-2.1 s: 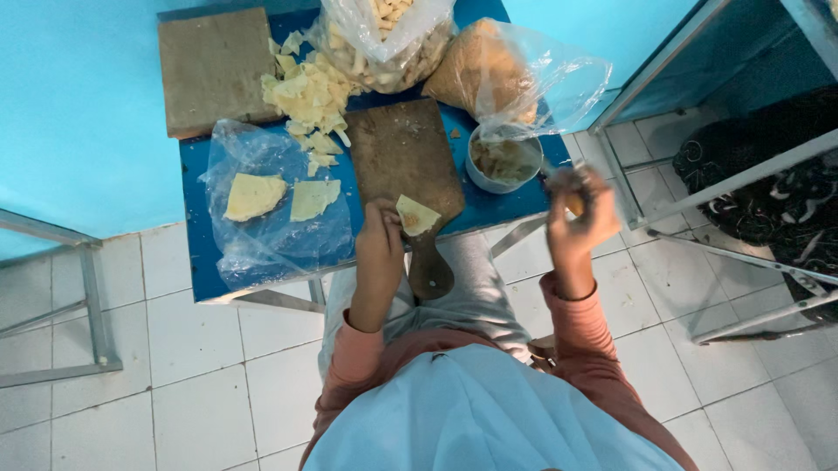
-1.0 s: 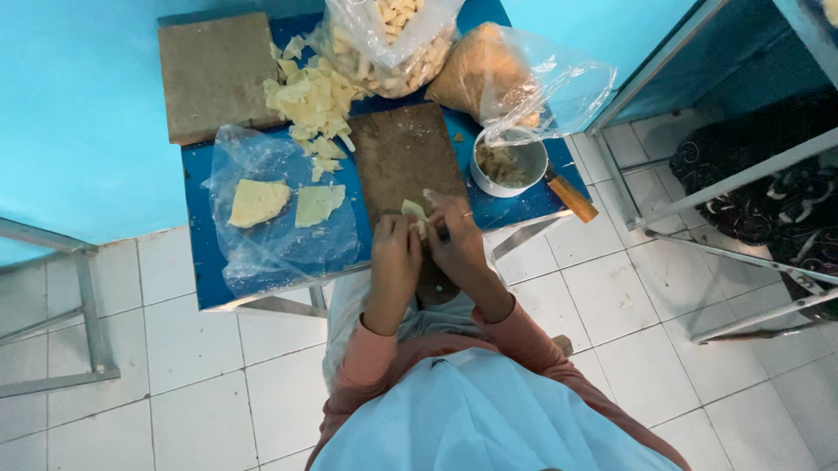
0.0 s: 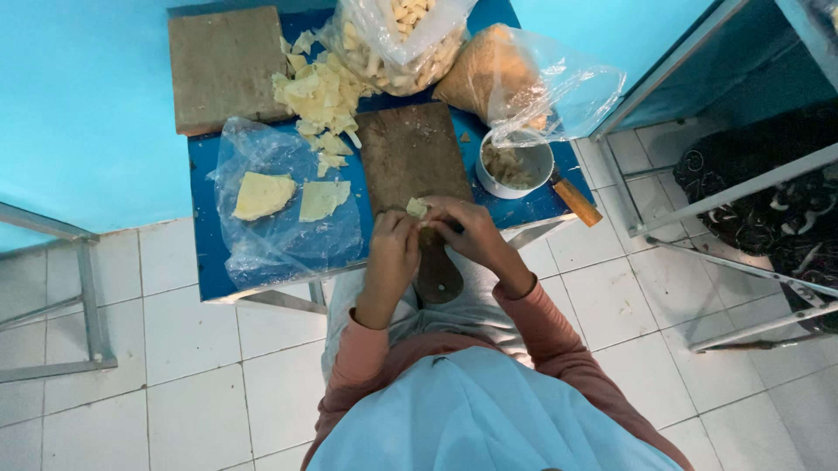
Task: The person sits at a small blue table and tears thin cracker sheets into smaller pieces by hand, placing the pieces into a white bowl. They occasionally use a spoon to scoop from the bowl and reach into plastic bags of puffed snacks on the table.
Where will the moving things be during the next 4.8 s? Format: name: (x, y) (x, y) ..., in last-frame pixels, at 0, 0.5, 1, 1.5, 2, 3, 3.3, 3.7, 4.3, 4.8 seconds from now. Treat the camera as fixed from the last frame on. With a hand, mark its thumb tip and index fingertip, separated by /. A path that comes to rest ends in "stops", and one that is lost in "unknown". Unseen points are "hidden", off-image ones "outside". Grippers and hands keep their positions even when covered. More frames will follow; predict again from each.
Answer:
pastry wrapper with filling: (418, 211) (416, 209) (415, 206) (410, 203) (495, 109) hidden hidden hidden hidden hidden
stack of pastry wrappers: (263, 195) (263, 195) (263, 195) (263, 195) (263, 195) (263, 195) (263, 195) (263, 195) (256, 169) (327, 171)
thin pastry sheet: (323, 200) (323, 200) (323, 200) (323, 200) (323, 200) (348, 148) (411, 135) (414, 151) stops
left hand: (415, 228)/(418, 219) (417, 229)/(416, 220) (407, 218)/(409, 208) (402, 203)/(400, 199) (339, 211)/(336, 201) (310, 237)/(301, 228) (307, 243)/(298, 235) (310, 248)/(300, 239) (319, 254)/(308, 238) (342, 218)/(320, 187)
right hand: (432, 227)/(425, 199) (432, 226)/(425, 201) (427, 215)/(416, 193) (428, 209)/(410, 185) (488, 113)/(520, 87) (359, 133)/(350, 103) (430, 138)/(421, 102) (359, 178)/(343, 158) (266, 171)/(232, 127) (355, 164)/(355, 122)

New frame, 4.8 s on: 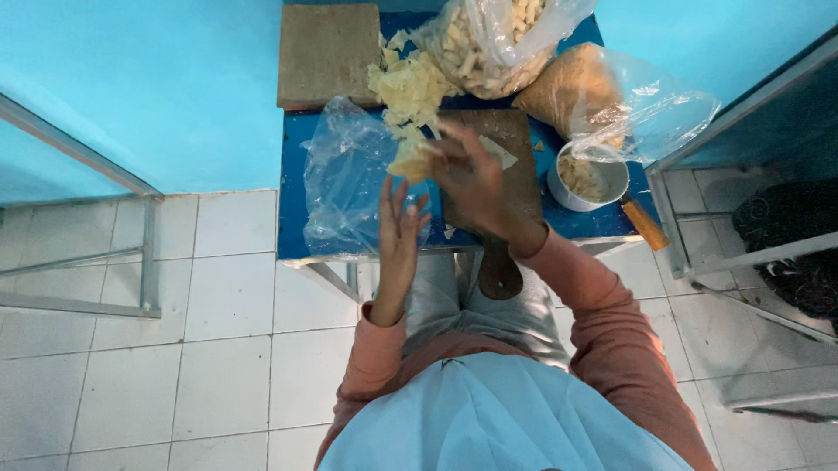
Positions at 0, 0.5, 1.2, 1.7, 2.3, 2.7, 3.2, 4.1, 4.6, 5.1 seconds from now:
stack of pastry wrappers: (411, 160) (472, 193) (478, 178) (473, 186) (470, 173) (476, 159) (484, 129) stops
thin pastry sheet: hidden hidden hidden (480, 213) (477, 206) (506, 204) (488, 212) (484, 211) (525, 182) (494, 171)
thin pastry sheet: hidden hidden hidden hidden hidden hidden hidden (473, 199) (428, 196) (426, 195)
left hand: (407, 208)/(389, 177) (453, 220)/(442, 182) (456, 227)/(446, 186) (453, 232)/(446, 190) (456, 217)/(447, 189) (445, 213)/(421, 186) (479, 221)/(481, 211) (473, 215)/(467, 213) (423, 201)/(417, 203) (420, 202)/(417, 204)
right hand: (428, 159)/(437, 120) (470, 235)/(484, 209) (473, 228)/(487, 199) (490, 218)/(504, 190) (489, 214)/(502, 187) (515, 212)/(536, 188) (491, 227)/(514, 194) (490, 220)/(508, 183) (523, 188)/(549, 156) (486, 197)/(484, 172)

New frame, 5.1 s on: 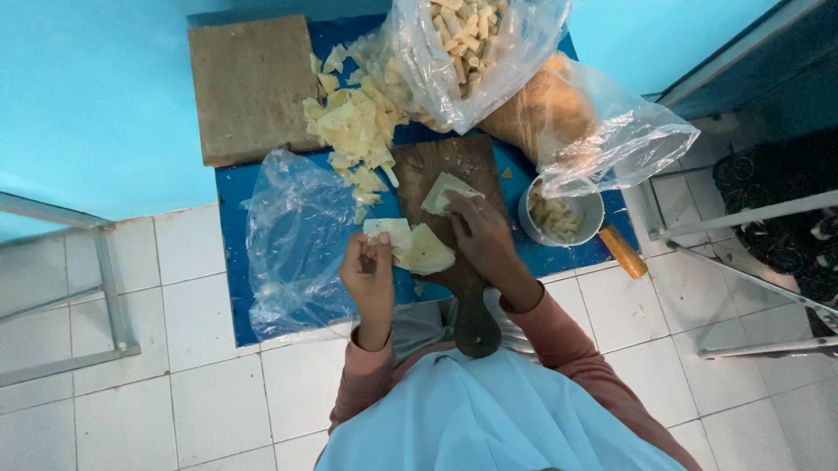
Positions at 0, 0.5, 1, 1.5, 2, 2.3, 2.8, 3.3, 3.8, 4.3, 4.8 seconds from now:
stack of pastry wrappers: (426, 251) (426, 251) (428, 251) (423, 257) (416, 254) (417, 250) (431, 247) (415, 248) (395, 242) (435, 246) (438, 247)
thin pastry sheet: (388, 234) (440, 226) (449, 217) (448, 214) (450, 215) (450, 215) (450, 215) (450, 215) hidden hidden hidden
thin pastry sheet: hidden hidden hidden hidden hidden hidden (442, 240) (482, 216) (460, 221) stops
left hand: (384, 237)/(381, 238) (434, 242)/(431, 234) (432, 251)/(403, 233) (432, 256)/(403, 246) (421, 250)/(398, 246) (418, 241)/(399, 244) (423, 255)/(418, 232) (404, 248)/(398, 234) (387, 247)/(378, 234) (437, 260)/(429, 237) (442, 262)/(427, 238)
right hand: (453, 218)/(448, 195) (457, 236)/(463, 197) (461, 209)/(464, 173) (463, 210)/(461, 168) (482, 202)/(479, 170) (464, 232)/(468, 204) (454, 256)/(460, 230) (503, 217)/(516, 192) (462, 246)/(458, 230) (453, 259)/(462, 238) (460, 251)/(471, 222)

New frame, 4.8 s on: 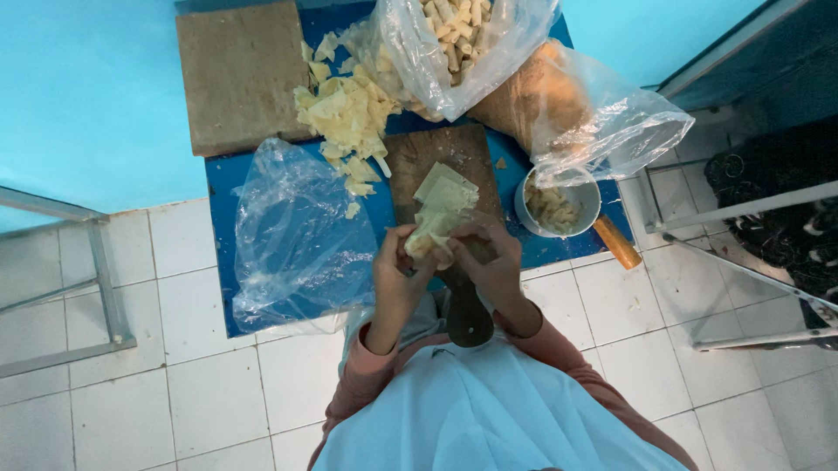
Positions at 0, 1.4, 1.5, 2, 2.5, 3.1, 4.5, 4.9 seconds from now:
stack of pastry wrappers: (427, 237) (387, 235) (394, 237) (430, 241) (412, 246) (355, 248) stops
thin pastry sheet: (441, 232) (456, 226) (457, 226) (456, 223) (456, 223) (456, 223) hidden hidden
thin pastry sheet: hidden hidden hidden (441, 237) (471, 227) (461, 248) (453, 249) (452, 243)
left hand: (435, 254)/(420, 230) (379, 244)/(371, 230) (387, 243)/(378, 228) (432, 257)/(424, 235) (410, 251)/(396, 231) (346, 243)/(319, 221) (431, 253)/(423, 250) (427, 255)/(421, 252)
right hand: (454, 243)/(465, 213) (459, 249)/(461, 239) (460, 254)/(462, 238) (451, 260)/(462, 229) (495, 228)/(507, 204) (468, 267)/(469, 253) (474, 244)/(470, 220) (471, 245)/(473, 222)

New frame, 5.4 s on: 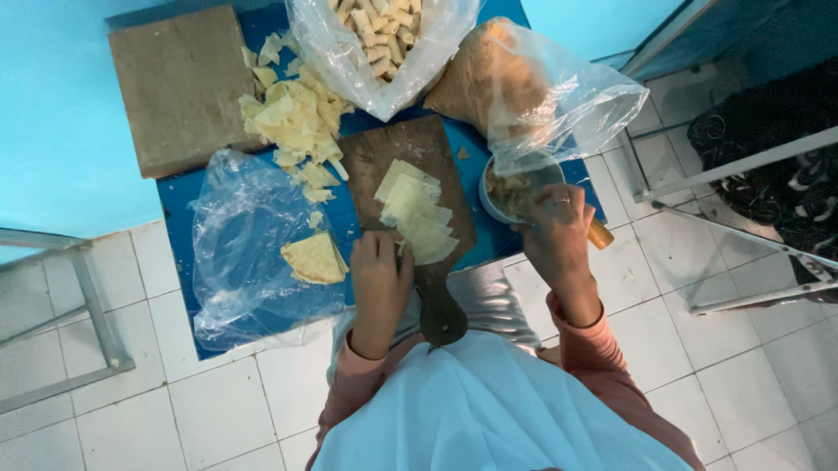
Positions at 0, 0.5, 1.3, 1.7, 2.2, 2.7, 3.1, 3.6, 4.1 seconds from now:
left hand: (408, 247)/(399, 239) (409, 248)/(401, 240) (430, 269)/(423, 246) (427, 266)/(424, 246) (427, 264)/(424, 245) (430, 261)/(425, 243) (428, 258)/(419, 228) (428, 254)/(418, 225) (424, 243)/(409, 210)
right hand: (517, 231)/(523, 214) (517, 230)/(537, 205) (435, 268)/(431, 224) (456, 244)/(451, 203) (454, 250)/(448, 214) (452, 248)/(435, 208) (446, 244)/(424, 198) (445, 237)/(437, 177) (444, 242)/(433, 197)

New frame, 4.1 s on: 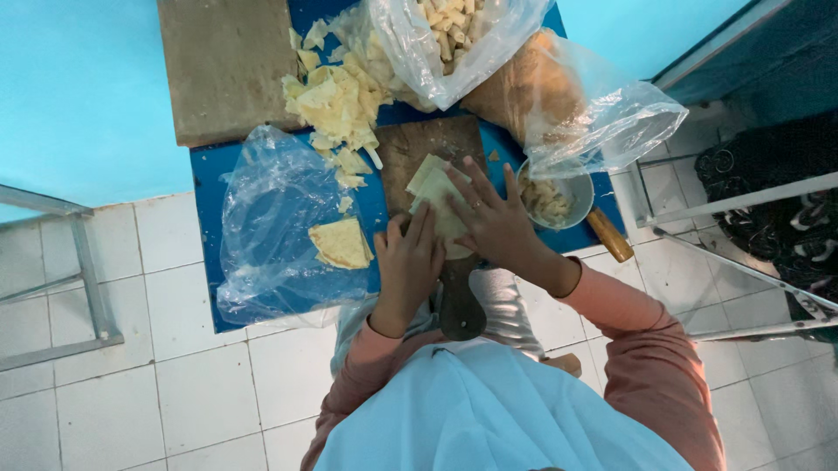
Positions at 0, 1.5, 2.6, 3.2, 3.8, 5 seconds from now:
left hand: (439, 242)/(428, 209) (442, 231)/(432, 200) (445, 223)/(434, 192) (445, 223)/(435, 190) (435, 223)/(429, 192) (436, 224)/(430, 192)
right hand: (457, 243)/(452, 199) (464, 185)/(454, 154) (458, 193)/(450, 167) (470, 186)/(459, 160) (519, 185)/(504, 157) (472, 212)/(451, 185)

